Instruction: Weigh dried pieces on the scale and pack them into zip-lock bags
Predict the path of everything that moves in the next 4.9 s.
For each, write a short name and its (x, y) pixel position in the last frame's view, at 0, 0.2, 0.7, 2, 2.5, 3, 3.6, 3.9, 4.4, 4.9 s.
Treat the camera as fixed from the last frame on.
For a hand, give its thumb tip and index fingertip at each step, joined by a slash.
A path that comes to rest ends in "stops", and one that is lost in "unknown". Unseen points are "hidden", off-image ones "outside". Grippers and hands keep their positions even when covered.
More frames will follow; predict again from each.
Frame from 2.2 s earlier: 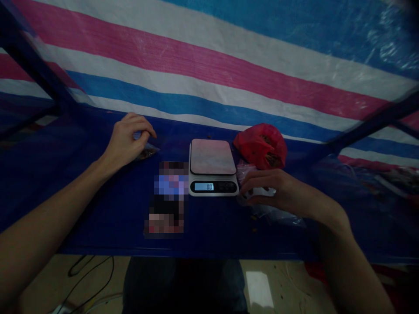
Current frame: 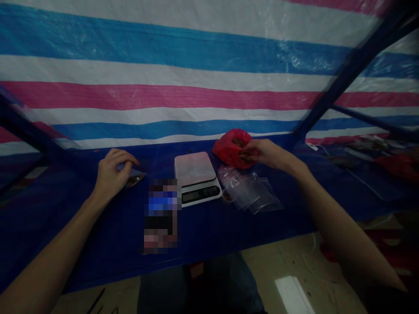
left hand: (131, 164)/(138, 166) (132, 166)/(138, 167) (131, 165)/(138, 166) (132, 161)/(139, 166) (131, 161)/(139, 166) (132, 161)/(139, 166) (131, 161)/(139, 166) (132, 162)/(139, 167) (134, 164)/(142, 168) (144, 166)/(150, 168)
right hand: (247, 157)/(241, 155) (237, 161)/(232, 159) (240, 152)/(235, 151) (246, 141)/(244, 141) (231, 191)/(228, 191) (225, 200)/(223, 199) (234, 167)/(235, 170) (248, 153)/(241, 154) (240, 154)/(230, 150) (239, 147)/(235, 146)

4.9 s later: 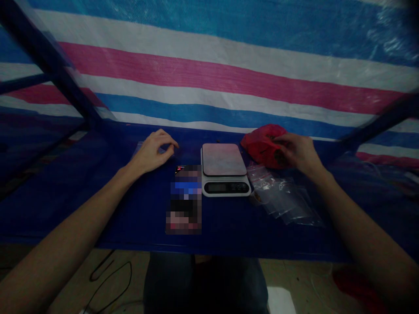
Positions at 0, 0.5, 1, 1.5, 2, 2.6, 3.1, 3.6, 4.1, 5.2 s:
left hand: (174, 146)/(178, 149) (174, 147)/(176, 152) (174, 147)/(176, 151) (174, 148)/(176, 152) (174, 148)/(175, 152) (173, 147)/(174, 150) (176, 152)/(179, 153) (175, 146)/(175, 150) (177, 148)/(178, 152) (188, 159)/(185, 155)
right hand: (277, 145)/(270, 143) (275, 149)/(265, 141) (271, 154)/(263, 152) (280, 141)/(275, 141) (278, 146)/(271, 142) (288, 147)/(286, 138) (266, 200)/(256, 194) (260, 195)/(249, 191) (272, 152)/(263, 147) (272, 152)/(262, 146)

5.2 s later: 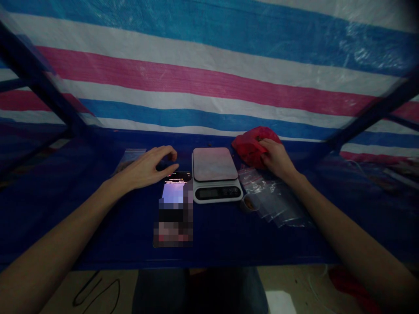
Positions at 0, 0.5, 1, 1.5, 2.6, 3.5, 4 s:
smartphone with lit screen: (175, 207) (175, 207) (175, 207) (175, 207) (176, 197) (174, 179) (174, 179)
left hand: (177, 165)/(175, 161) (174, 161)/(175, 156) (172, 160)/(173, 157) (172, 161)/(173, 159) (180, 174)/(180, 168) (171, 149)/(174, 146) (162, 145)/(165, 138)
right hand: (262, 154)/(252, 149) (275, 137)/(273, 136) (253, 202)/(248, 195) (266, 163)/(266, 165) (259, 155)/(251, 147) (258, 151)/(251, 151) (267, 151)/(267, 151)

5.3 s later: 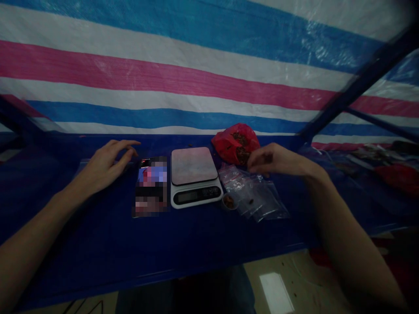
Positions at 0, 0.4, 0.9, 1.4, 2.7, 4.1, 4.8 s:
smartphone with lit screen: (151, 185) (151, 185) (151, 185) (151, 185) (154, 187) (150, 164) (150, 164)
left hand: (135, 151)/(143, 145) (136, 155)/(144, 147) (142, 155)/(145, 158) (139, 157)/(130, 165) (159, 220)/(175, 165) (129, 149)/(124, 163) (131, 149)/(127, 165)
right hand: (247, 174)/(247, 173) (248, 201)/(247, 204) (239, 175)/(237, 174) (236, 150)/(226, 141) (233, 199)/(227, 197) (245, 143)/(240, 142) (240, 141)/(234, 142)

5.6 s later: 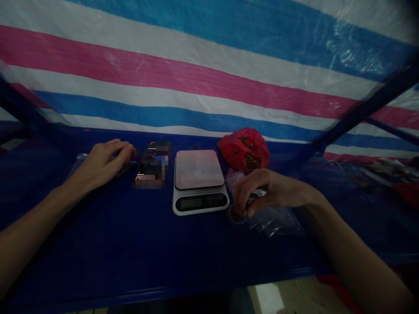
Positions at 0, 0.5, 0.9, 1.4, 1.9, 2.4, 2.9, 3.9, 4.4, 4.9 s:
left hand: (135, 150)/(135, 159) (135, 151)/(137, 159) (133, 151)/(135, 160) (132, 146)/(133, 157) (131, 146)/(132, 158) (129, 151)/(134, 158) (111, 143)/(113, 154) (115, 140)/(116, 155) (113, 139)/(114, 154) (111, 139)/(116, 152)
right hand: (251, 222)/(241, 217) (247, 226)/(237, 218) (244, 222)/(236, 215) (239, 227)/(234, 219) (247, 210)/(237, 208) (240, 199)/(234, 199) (238, 180)/(236, 180) (227, 198)/(235, 206) (229, 191)/(227, 196) (239, 226)/(230, 190)

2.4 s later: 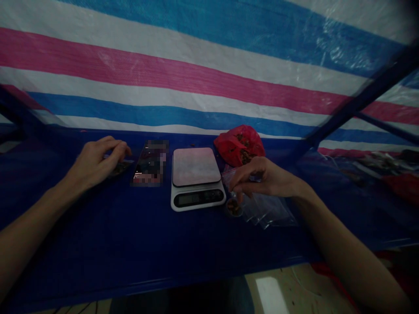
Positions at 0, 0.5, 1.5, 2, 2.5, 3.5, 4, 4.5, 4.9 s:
small clear plastic cup: (234, 208) (234, 208) (234, 208) (234, 208) (234, 202) (196, 162) stops
empty clear zip-lock bag: hidden hidden hidden hidden hidden hidden (257, 188) (188, 166) (168, 176)
left hand: (126, 150)/(132, 157) (108, 143)/(110, 154) (111, 139)/(114, 155) (110, 139)/(112, 154) (107, 138)/(113, 152) (142, 159)/(145, 165) (140, 153)/(141, 163) (200, 174)/(213, 154) (169, 167)/(183, 161)
right hand: (234, 193)/(229, 194) (233, 175)/(231, 176) (223, 193)/(231, 201) (225, 186)/(223, 191) (235, 220)/(225, 185) (251, 182)/(243, 175) (245, 185)/(245, 189) (197, 159)/(196, 168) (171, 178)/(148, 172)

